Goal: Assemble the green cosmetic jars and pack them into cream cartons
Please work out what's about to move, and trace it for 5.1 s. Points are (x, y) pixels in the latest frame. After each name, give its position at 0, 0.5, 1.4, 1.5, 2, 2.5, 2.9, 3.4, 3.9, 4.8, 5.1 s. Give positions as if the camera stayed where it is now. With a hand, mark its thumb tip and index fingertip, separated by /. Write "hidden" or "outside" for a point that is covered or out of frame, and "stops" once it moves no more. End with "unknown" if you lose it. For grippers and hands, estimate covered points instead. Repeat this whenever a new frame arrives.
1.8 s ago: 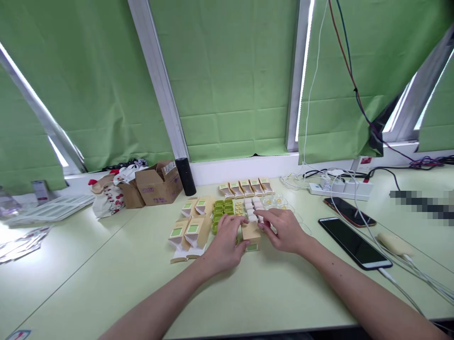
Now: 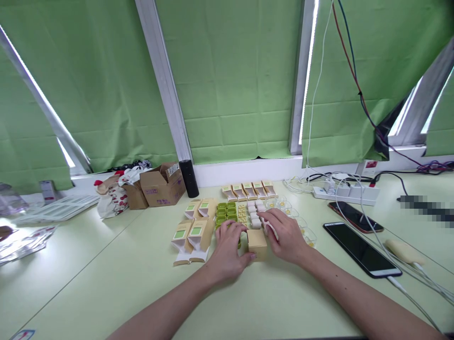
cream carton with green label: (257, 244) (253, 232) (244, 226) (244, 226) (246, 226) (248, 227) (249, 227) (248, 226) (247, 226) (243, 229) (242, 229)
left hand: (252, 256)/(251, 234) (249, 246)/(246, 226) (241, 238)/(252, 233) (242, 237)/(252, 232) (245, 237)/(250, 231) (243, 237)/(248, 231) (243, 238)/(245, 219) (240, 237)/(245, 226) (241, 238)/(242, 214) stops
right hand: (270, 227)/(258, 216) (263, 233)/(259, 217) (258, 240)/(252, 217) (257, 241)/(252, 218) (259, 242)/(254, 220) (263, 237)/(257, 219) (264, 226)/(264, 213) (274, 216)/(273, 204) (271, 227)/(256, 219) (258, 238)/(247, 225) (258, 236)/(251, 227)

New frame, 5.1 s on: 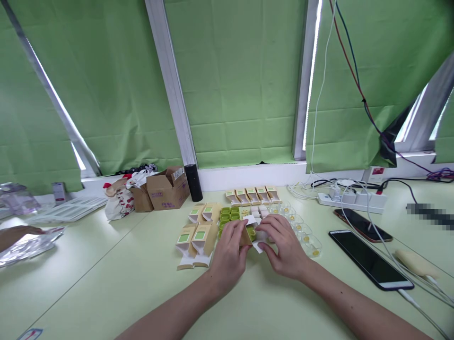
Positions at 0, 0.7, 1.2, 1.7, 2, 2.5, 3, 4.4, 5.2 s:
cream carton with green label: (247, 233) (249, 233) (244, 227) (237, 212) (234, 216) (235, 215) (237, 218) (245, 213) (245, 214)
green-capped jar with white inner cup: (251, 232) (257, 231) (262, 226) (266, 234) (262, 243) (261, 251) stops
clear outer jar shell: hidden hidden (256, 227) (261, 239) (261, 251) (261, 259) stops
left hand: (244, 243)/(249, 221) (248, 242)/(253, 221) (241, 237)/(245, 215) (236, 225)/(227, 205) (233, 218)/(222, 205) (227, 216)/(227, 212) (233, 219)/(234, 216) (244, 226)/(239, 211) (243, 227)/(239, 211)
right hand: (263, 242)/(256, 232) (264, 232)/(264, 236) (270, 223)/(269, 228) (270, 226)/(269, 230) (266, 235)/(264, 239) (267, 243)/(262, 248) (258, 233)/(255, 228) (250, 216)/(247, 214) (248, 221)/(247, 215)

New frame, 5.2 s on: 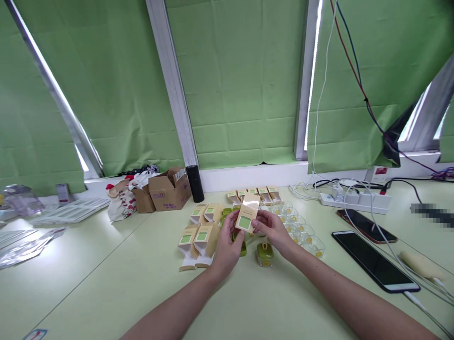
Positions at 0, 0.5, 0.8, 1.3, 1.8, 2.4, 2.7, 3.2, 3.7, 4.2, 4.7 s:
left hand: (245, 228)/(241, 212) (244, 230)/(240, 213) (245, 231)/(240, 213) (245, 227)/(241, 211) (246, 227)/(241, 210) (240, 236)/(238, 212) (243, 225)/(234, 210) (241, 225)/(238, 214) (238, 222)/(238, 214) (245, 224)/(241, 215) (241, 220)/(238, 216)
right hand: (250, 222)/(249, 216) (249, 224)/(249, 219) (250, 223)/(249, 219) (251, 219)/(249, 216) (252, 219)/(251, 218) (257, 212)/(255, 215) (253, 216)/(251, 215) stops

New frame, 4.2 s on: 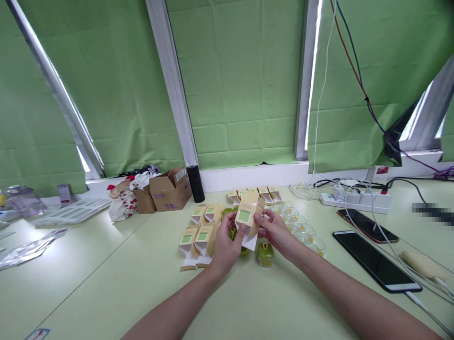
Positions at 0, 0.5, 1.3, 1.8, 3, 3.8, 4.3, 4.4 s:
cream carton with green label: (249, 215) (251, 219) (250, 220) (248, 219) (255, 228) (217, 188) (216, 192) (216, 193)
left hand: (246, 224)/(241, 215) (242, 220)/(239, 216) (239, 222)/(236, 215) (242, 219)/(240, 220) (236, 228)/(246, 227) (214, 192)/(209, 190) stops

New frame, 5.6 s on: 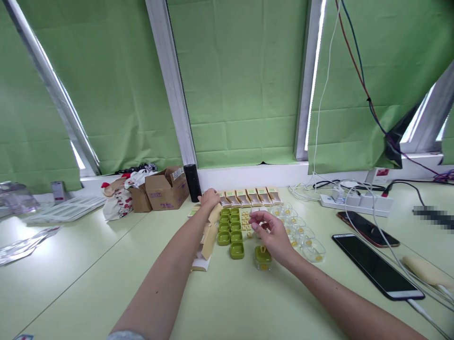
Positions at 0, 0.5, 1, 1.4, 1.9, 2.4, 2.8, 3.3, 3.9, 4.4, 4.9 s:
green-capped jar with white inner cup: (262, 256) (262, 256) (264, 254) (256, 238) (249, 226) (251, 226) (250, 226) (249, 226) (248, 225) (249, 227) (249, 230)
clear outer jar shell: (262, 265) (262, 265) (260, 256) (258, 248) (251, 231) (254, 231) (253, 230) (253, 227) (256, 226) (258, 227) (258, 231)
left hand: (221, 195)/(216, 193) (237, 202)/(240, 199) (268, 272)/(268, 255) (259, 250)/(258, 234) (250, 228)/(247, 220) (242, 223)/(246, 219) (244, 227)/(245, 221) (241, 225)/(242, 218) (242, 224)/(242, 219) (243, 225)/(245, 226) (240, 229)/(243, 233)
right hand: (252, 222)/(249, 218) (260, 212)/(260, 212) (261, 223)/(256, 219) (264, 219)/(260, 215) (256, 229)/(253, 222) (260, 223)/(253, 229) (258, 225)/(250, 232) (256, 229)/(255, 220) (252, 235)/(259, 216) (252, 237)/(256, 218) (252, 241)/(251, 218)

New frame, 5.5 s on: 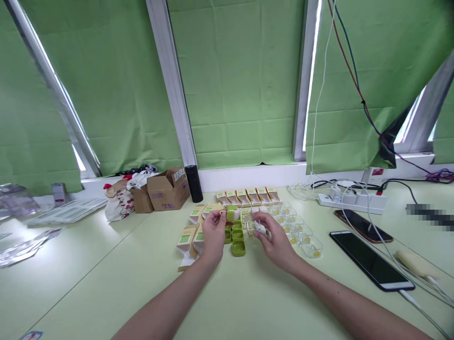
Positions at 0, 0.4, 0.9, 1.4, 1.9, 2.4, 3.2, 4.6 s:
green-capped jar with white inner cup: (232, 215) (233, 216) (236, 217) (235, 218) (236, 220) (240, 225) (251, 223) (251, 224)
clear outer jar shell: (256, 227) (270, 223) (295, 249) (295, 247) stops
left hand: (228, 210)/(226, 214) (231, 213)/(228, 217) (233, 214)/(229, 217) (233, 215)/(230, 218) (234, 219)/(232, 220) (238, 221)/(235, 226) (240, 217)/(237, 222) (247, 225)/(248, 217)
right hand: (255, 231)/(253, 221) (271, 224)/(269, 227) (306, 249)/(300, 252) (308, 250)/(304, 251) (271, 232)/(262, 222) (251, 229)/(240, 221) (254, 223)/(254, 220) (252, 232)/(248, 216)

